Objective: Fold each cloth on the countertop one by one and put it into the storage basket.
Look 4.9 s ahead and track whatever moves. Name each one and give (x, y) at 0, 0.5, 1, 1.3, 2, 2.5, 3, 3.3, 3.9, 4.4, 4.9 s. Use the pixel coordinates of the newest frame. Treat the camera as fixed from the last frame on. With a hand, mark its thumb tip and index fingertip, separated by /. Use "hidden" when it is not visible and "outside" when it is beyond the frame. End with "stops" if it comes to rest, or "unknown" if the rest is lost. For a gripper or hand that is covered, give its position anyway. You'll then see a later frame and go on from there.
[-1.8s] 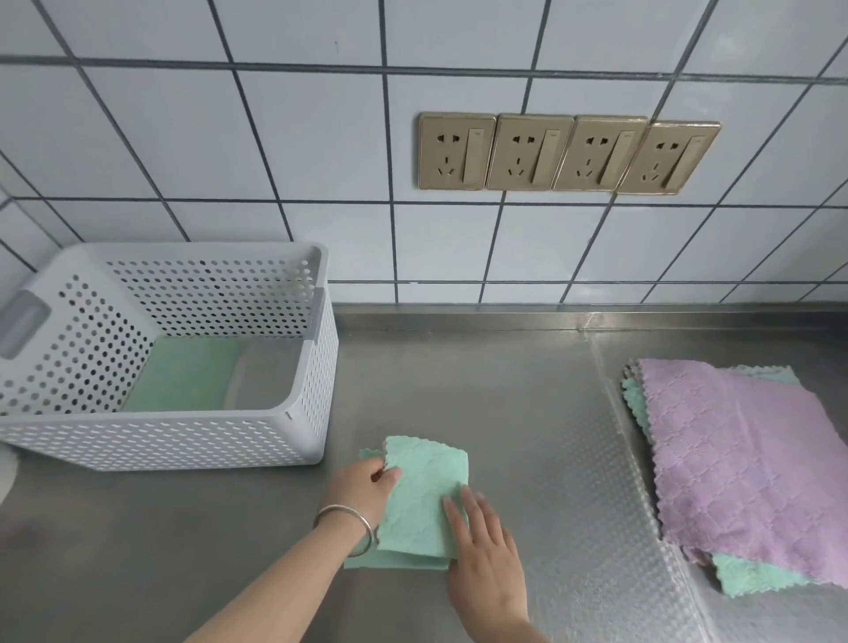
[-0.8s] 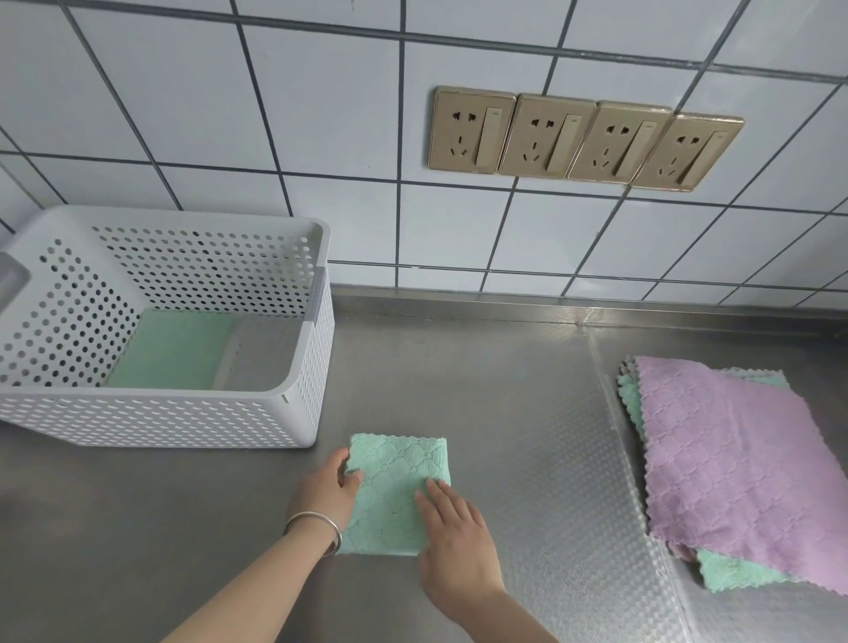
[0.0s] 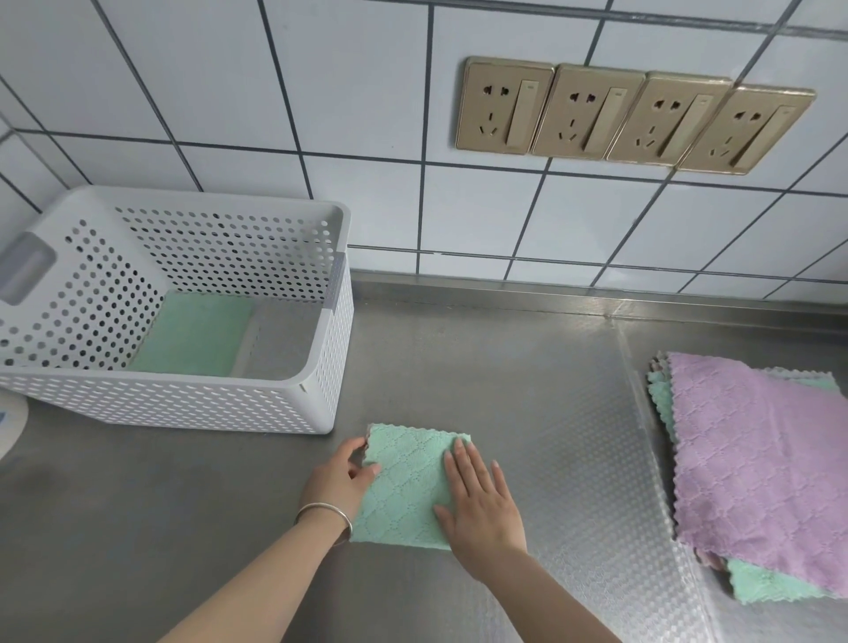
mint green cloth: (411, 485) (409, 485) (417, 486) (417, 484) (426, 510) (438, 478) (168, 213) (182, 271) (206, 328) (215, 338) (205, 331)
left hand: (377, 463)/(367, 441) (377, 469)/(362, 440) (412, 501)/(402, 450) (410, 500)/(400, 448) (399, 507)/(378, 524) (366, 462)/(366, 506) (7, 182)/(53, 210) (98, 243)/(101, 255) (127, 280)/(146, 274) (147, 295)/(160, 301) (160, 278)/(175, 288)
right hand: (439, 502)/(456, 460) (436, 512)/(445, 469) (433, 489)/(448, 460) (429, 490)/(441, 465) (451, 516)/(455, 529) (473, 477)/(474, 509) (225, 228)/(223, 267) (215, 273)/(211, 280) (222, 327)/(230, 328) (232, 337)/(248, 340) (231, 309)/(227, 310)

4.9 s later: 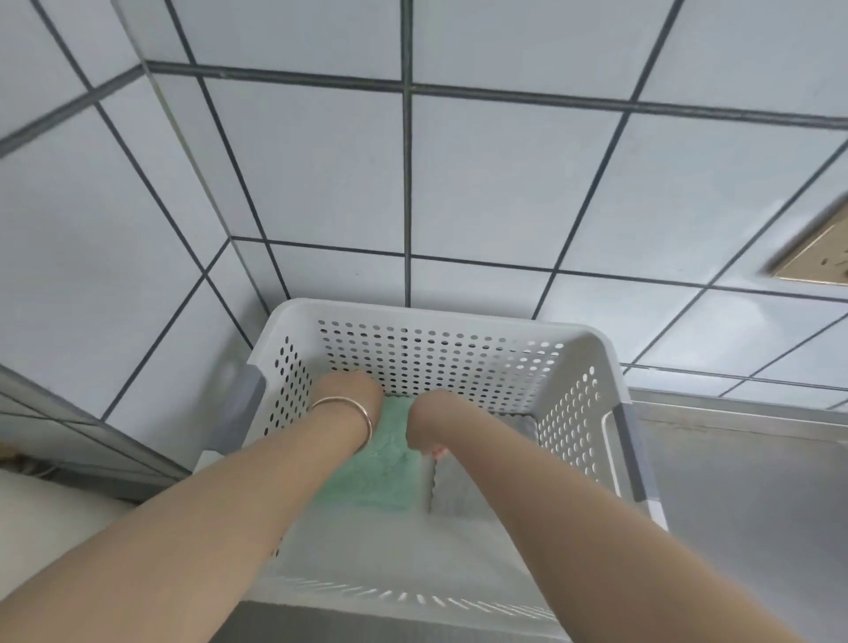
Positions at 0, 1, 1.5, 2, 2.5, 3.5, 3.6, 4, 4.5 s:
left hand: (350, 395)/(357, 403) outside outside outside outside outside outside outside outside
right hand: (428, 435)/(434, 443) outside outside outside outside outside outside outside outside

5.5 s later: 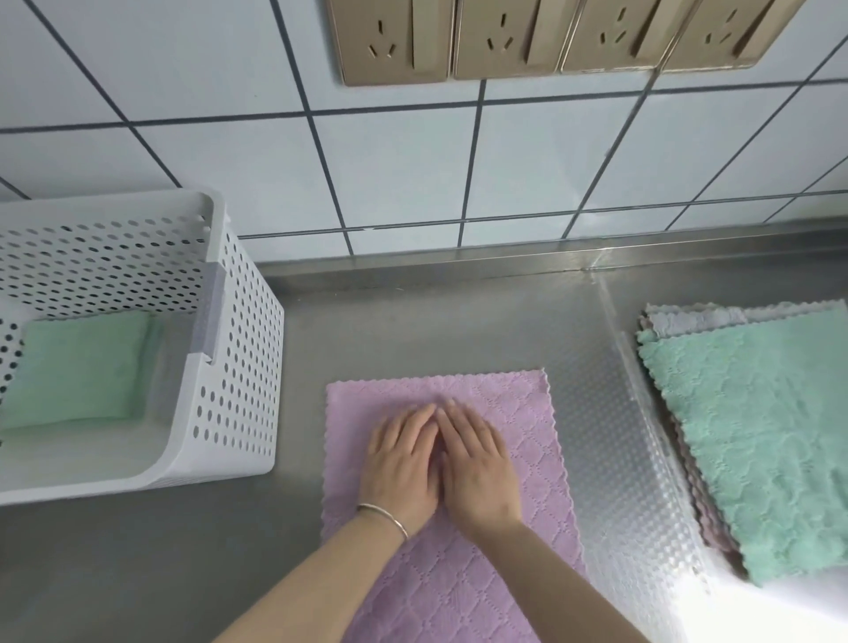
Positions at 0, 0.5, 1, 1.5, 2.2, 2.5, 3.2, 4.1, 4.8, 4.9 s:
purple and grey cloth: (444, 510) (444, 510) (444, 510) (444, 510) (444, 505) (450, 561) (458, 560) (455, 530) stops
left hand: (433, 459)/(434, 429) (393, 422)/(366, 381) (415, 565)/(402, 518) outside/(377, 573) (323, 622)/(348, 618) outside (333, 533)/(341, 547) (342, 467)/(329, 462) (344, 462)/(338, 493) (340, 468)/(330, 481)
right hand: (447, 449)/(442, 413) (507, 422)/(534, 374) (454, 588)/(462, 526) (539, 629)/(551, 574) (578, 606)/(560, 593) (589, 639)/outside (569, 534)/(569, 541) (556, 479)/(569, 511) (558, 477)/(587, 484) (570, 492)/(599, 497)

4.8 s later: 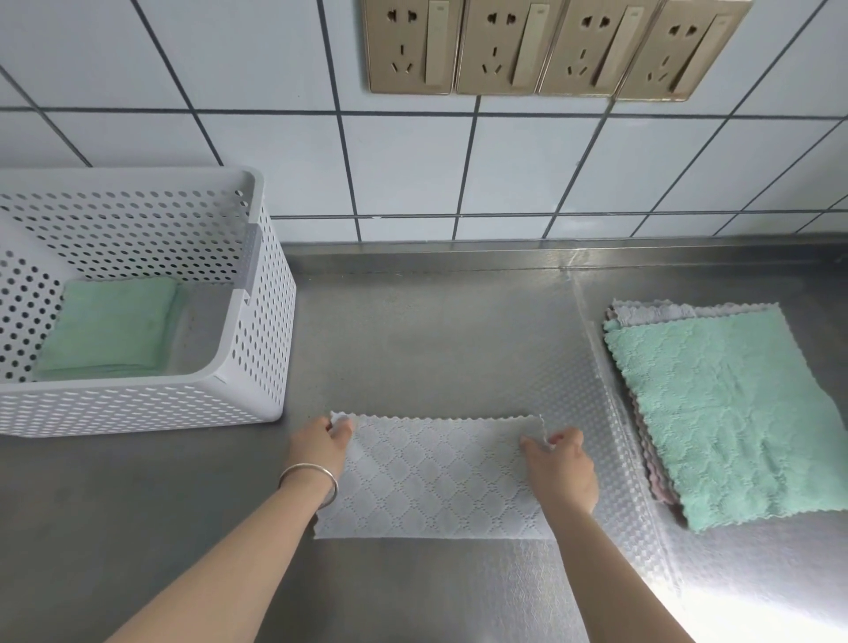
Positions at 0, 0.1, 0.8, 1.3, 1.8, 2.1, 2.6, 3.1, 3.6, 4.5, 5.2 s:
purple and grey cloth: (437, 477) (437, 477) (436, 478) (436, 478) (447, 478) (449, 478) (415, 491) (377, 477) (373, 476) (381, 477) (381, 477)
left hand: (344, 415)/(337, 441) (341, 418)/(331, 431) (416, 516)/(410, 463) (409, 507)/(393, 454) (444, 525)/(454, 429) (441, 531)/(454, 428) (447, 424)/(426, 459) (340, 441)/(320, 464) (332, 439)/(327, 440) (354, 449)/(354, 416) (370, 471)/(358, 432)
right hand: (530, 436)/(554, 443) (539, 448)/(564, 453) (467, 513)/(474, 465) (514, 516)/(537, 489) (538, 484)/(563, 461) (538, 496)/(547, 509) (434, 511)/(434, 484) (422, 547)/(403, 460) (418, 530)/(404, 456) (379, 512)/(391, 441) (387, 471)/(402, 431)

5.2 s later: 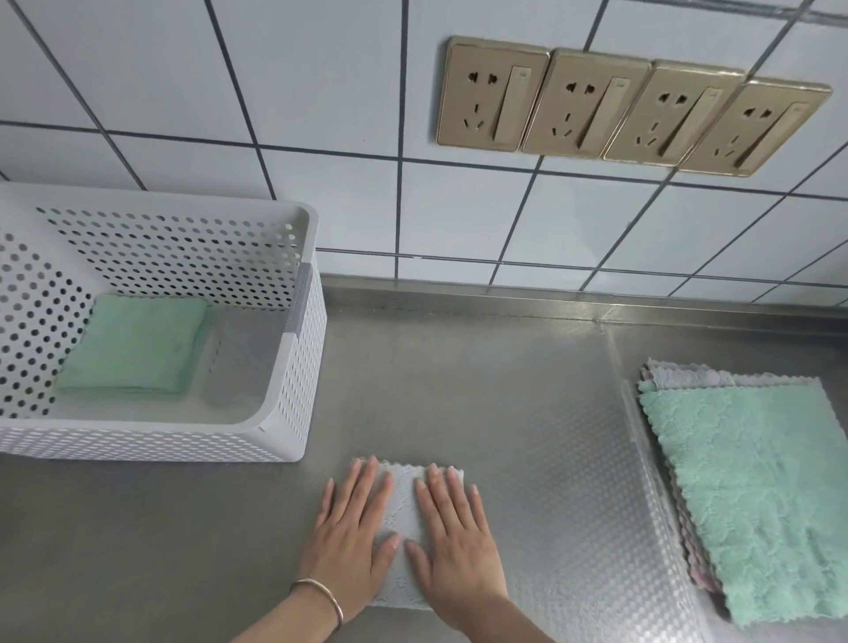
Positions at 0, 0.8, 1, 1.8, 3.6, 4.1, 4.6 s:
purple and grey cloth: (403, 530) (403, 536) (401, 548) (360, 485) hidden (258, 351) (253, 353)
left hand: (392, 525)/(380, 479) (352, 533)/(345, 513) (354, 552)/(344, 547) (242, 453)/(242, 532) unknown
right hand: (411, 528)/(427, 482) (458, 534)/(469, 509) (448, 554)/(457, 550) (461, 440)/(427, 470) unknown

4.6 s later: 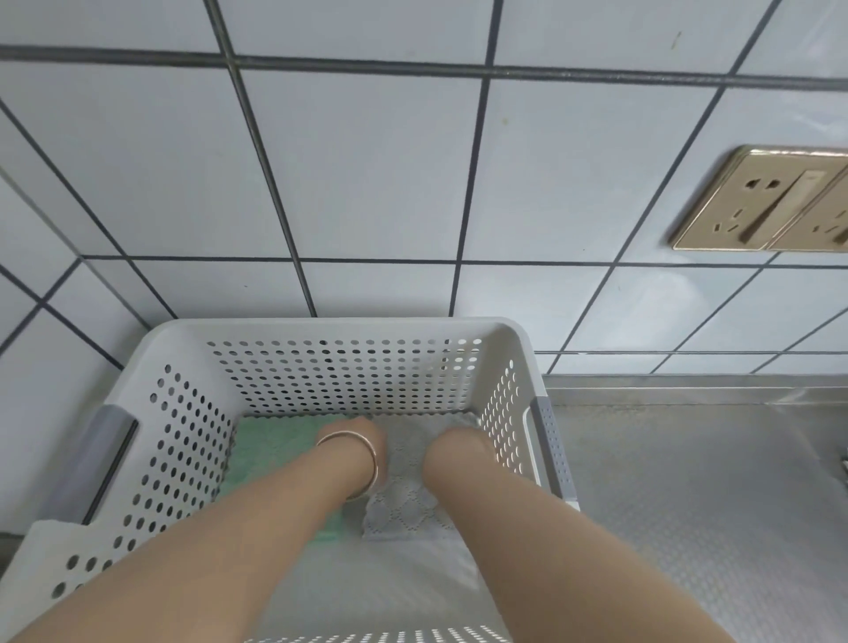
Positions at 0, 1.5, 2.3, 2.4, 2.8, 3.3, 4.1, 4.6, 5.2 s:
purple and grey cloth: (409, 477) hidden hidden hidden hidden hidden (427, 487) stops
green and pink cloth: outside outside outside outside outside outside outside outside (645, 633)
left hand: (378, 460)/(366, 452) outside outside outside outside outside outside (597, 557)/(601, 552) (546, 482)/(538, 480)
right hand: (445, 464)/(447, 450) outside outside outside outside outside outside outside/(823, 560) (743, 493)/(728, 480)

